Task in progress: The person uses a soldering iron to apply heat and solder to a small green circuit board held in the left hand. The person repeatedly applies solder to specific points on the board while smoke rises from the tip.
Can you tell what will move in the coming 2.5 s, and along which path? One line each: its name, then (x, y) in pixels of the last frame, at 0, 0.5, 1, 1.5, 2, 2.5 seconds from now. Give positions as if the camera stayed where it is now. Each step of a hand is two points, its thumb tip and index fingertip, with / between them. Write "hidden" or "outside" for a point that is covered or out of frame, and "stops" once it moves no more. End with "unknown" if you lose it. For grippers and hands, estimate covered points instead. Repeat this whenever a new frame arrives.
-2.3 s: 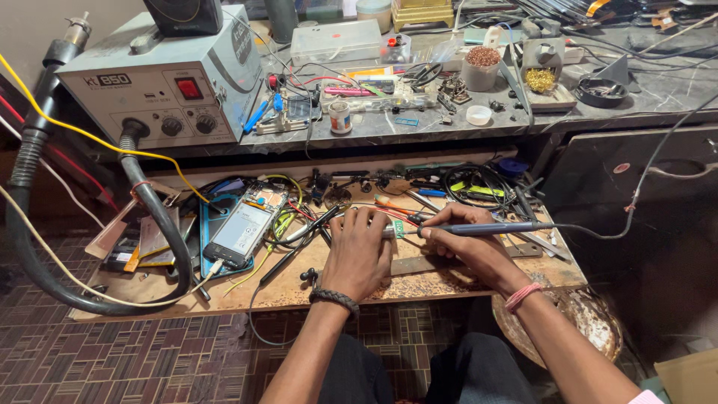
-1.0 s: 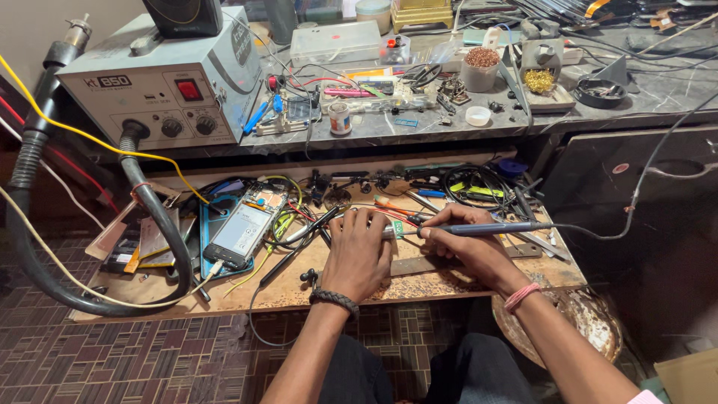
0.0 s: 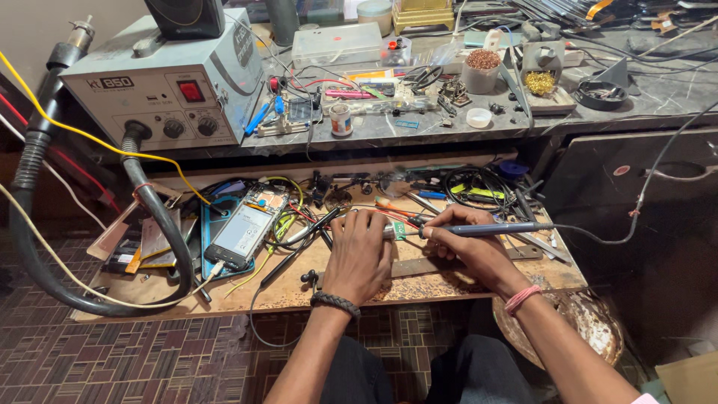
solder wire tube with white cap: (388, 231) (359, 240) hidden hidden hidden (367, 236)
left hand: (387, 243)/(381, 222) (369, 235)/(361, 225) (387, 323)/(381, 319) (399, 330)/(393, 328) (400, 310)/(391, 310) (376, 234)/(371, 218)

